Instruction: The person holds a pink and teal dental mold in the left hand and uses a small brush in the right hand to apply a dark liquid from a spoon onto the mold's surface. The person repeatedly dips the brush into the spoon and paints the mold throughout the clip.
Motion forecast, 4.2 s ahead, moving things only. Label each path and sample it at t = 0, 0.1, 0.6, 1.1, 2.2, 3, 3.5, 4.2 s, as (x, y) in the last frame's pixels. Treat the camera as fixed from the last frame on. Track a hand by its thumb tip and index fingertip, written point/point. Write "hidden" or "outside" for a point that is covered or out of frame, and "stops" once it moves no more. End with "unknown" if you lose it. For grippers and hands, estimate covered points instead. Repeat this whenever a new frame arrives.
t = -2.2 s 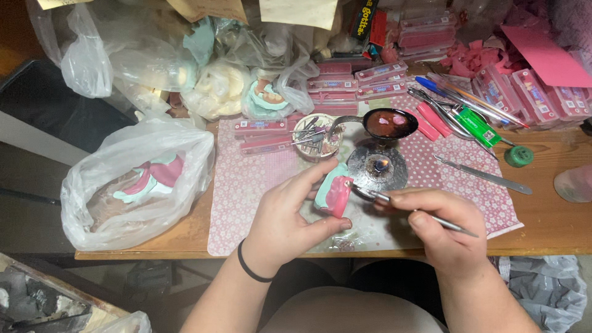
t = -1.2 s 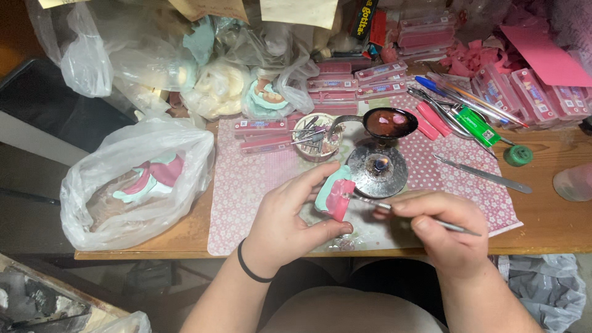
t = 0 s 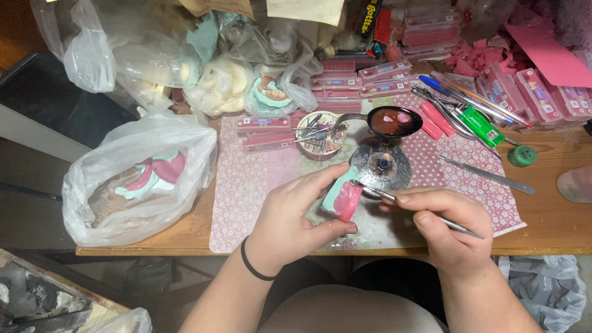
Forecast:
thin metal wax spatula (brush-like tool): (418, 209) (417, 220) (416, 224) (416, 225) (416, 204) (414, 207) (415, 215) (419, 206)
right hand: (418, 216)/(401, 203) (419, 224)/(398, 214) (419, 234)/(400, 224) (421, 232)/(401, 225) (419, 214)/(408, 201) (417, 218)/(405, 205) (418, 224)/(404, 212) (423, 218)/(412, 203)

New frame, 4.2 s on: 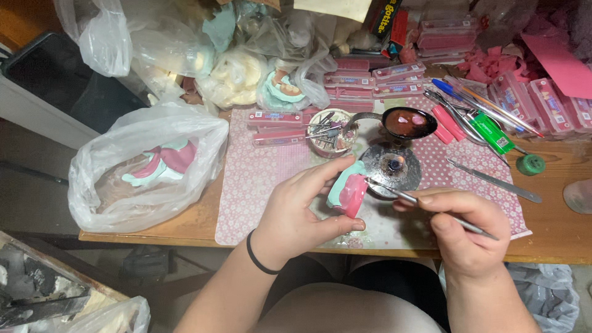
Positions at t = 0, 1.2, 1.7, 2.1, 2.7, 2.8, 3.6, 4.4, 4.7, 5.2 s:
pink and teal dental mold: (349, 190) (345, 186) (339, 185) (347, 187) (346, 187) (346, 187) (347, 187) (346, 187) (332, 175) (336, 174)
thin metal wax spatula (brush-like tool): (432, 208) (415, 217) (469, 161) (463, 168) (418, 209) (419, 211) (416, 219) (429, 213) (455, 189) (455, 190)
left hand: (363, 227)/(353, 161) (362, 219)/(349, 156) (352, 213)/(346, 158) (360, 220)/(349, 160) (359, 223)/(351, 159) (359, 222)/(351, 159) (359, 222)/(349, 161) (359, 222)/(348, 161) (348, 200)/(337, 145) (349, 205)/(335, 143)
right hand: (436, 220)/(424, 205) (418, 228)/(405, 216) (471, 159)/(461, 148) (470, 173)/(458, 160) (423, 222)/(411, 204) (423, 225)/(408, 208) (425, 234)/(407, 215) (437, 226)/(422, 207) (449, 184)/(441, 174) (448, 183)/(440, 177)

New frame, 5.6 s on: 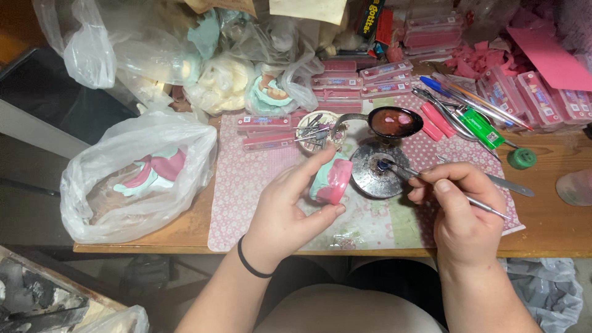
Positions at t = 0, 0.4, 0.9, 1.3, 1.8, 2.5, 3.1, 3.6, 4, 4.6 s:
pink and teal dental mold: (331, 179) (334, 184) (336, 186) (336, 187) (335, 187) (340, 192) (340, 191) (339, 190) stops
thin metal wax spatula (brush-like tool): (445, 189) (409, 224) (404, 218) (405, 220) (407, 226) (416, 211) (411, 229) (413, 224) (440, 187) (428, 198)
left hand: (339, 209)/(331, 152) (344, 213)/(337, 156) (343, 213)/(337, 158) (343, 215)/(337, 158) (344, 216)/(336, 159) (344, 213)/(340, 168) (345, 210)/(340, 168) (346, 215)/(339, 164) (347, 215)/(336, 160) (344, 215)/(338, 159)
right hand: (438, 181)/(428, 178) (408, 233)/(387, 219) (403, 225)/(385, 208) (406, 226)/(385, 211) (411, 240)/(390, 218) (416, 222)/(401, 200) (416, 244)/(394, 223) (414, 238)/(397, 216) (437, 198)/(432, 175) (429, 205)/(421, 188)

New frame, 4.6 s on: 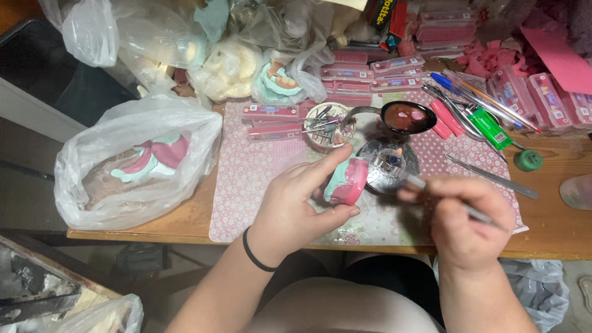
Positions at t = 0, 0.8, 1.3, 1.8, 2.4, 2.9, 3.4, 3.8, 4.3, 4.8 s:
thin metal wax spatula (brush-like tool): (441, 196) (420, 219) (421, 221) (427, 216) (424, 215) (432, 207) (431, 216) (419, 232) (419, 226) (466, 159)
right hand: (443, 203)/(434, 186) (422, 234)/(409, 215) (423, 234)/(410, 217) (425, 226)/(416, 213) (428, 230)/(415, 210) (437, 222)/(428, 199) (434, 232)/(425, 212) (420, 248)/(408, 227) (417, 238)/(407, 218) (459, 152)/(454, 144)

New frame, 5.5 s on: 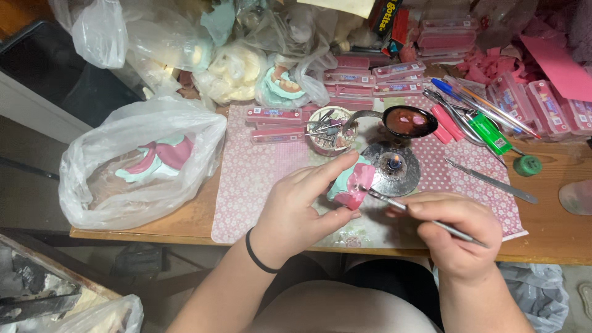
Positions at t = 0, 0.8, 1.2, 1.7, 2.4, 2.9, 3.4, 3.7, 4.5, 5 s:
thin metal wax spatula (brush-like tool): (423, 216) (425, 222) (433, 211) (429, 203) (472, 170) (483, 169) (474, 166) (425, 212) (426, 207) (455, 188)
left hand: (354, 210)/(353, 157) (355, 213)/(352, 158) (357, 212)/(352, 159) (355, 211)/(355, 163) (358, 212)/(352, 156) (357, 215)/(345, 146) (352, 213)/(349, 149) (352, 216)/(349, 150) stops
right hand: (423, 227)/(411, 211) (425, 235)/(415, 218) (436, 223)/(427, 204) (433, 219)/(424, 195) (471, 168)/(467, 159) (482, 168)/(477, 158) (478, 161)/(463, 152) (430, 226)/(415, 207) (432, 220)/(421, 204) (445, 180)/(441, 174)

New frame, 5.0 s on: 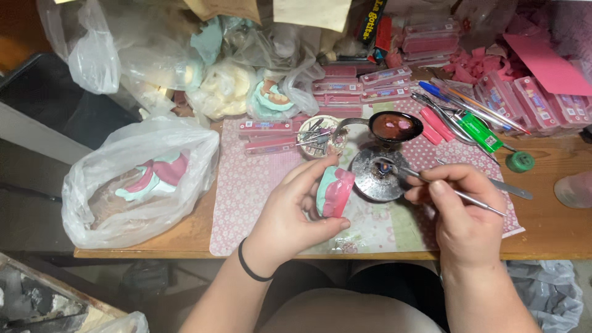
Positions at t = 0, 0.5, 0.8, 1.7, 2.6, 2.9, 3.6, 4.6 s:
pink and teal dental mold: (335, 192) (335, 193) (336, 192) (338, 192) (341, 195) (341, 196) (340, 196) (346, 200)
thin metal wax spatula (brush-like tool): (442, 189) (444, 191) (444, 191) (445, 192) (411, 223) (411, 223) (414, 232) (414, 232)
left hand: (344, 225)/(336, 162) (343, 224)/(340, 164) (340, 221)/(341, 161) (337, 221)/(340, 159) (337, 224)/(344, 164) (337, 225)/(343, 164) (339, 227)/(343, 164) (338, 226)/(350, 170)
right hand: (432, 181)/(429, 176) (434, 181)/(428, 180) (434, 181)/(428, 180) (434, 182)/(430, 181) (411, 231)/(392, 217) (411, 233)/(391, 219) (413, 241)/(394, 227) (419, 245)/(396, 224)

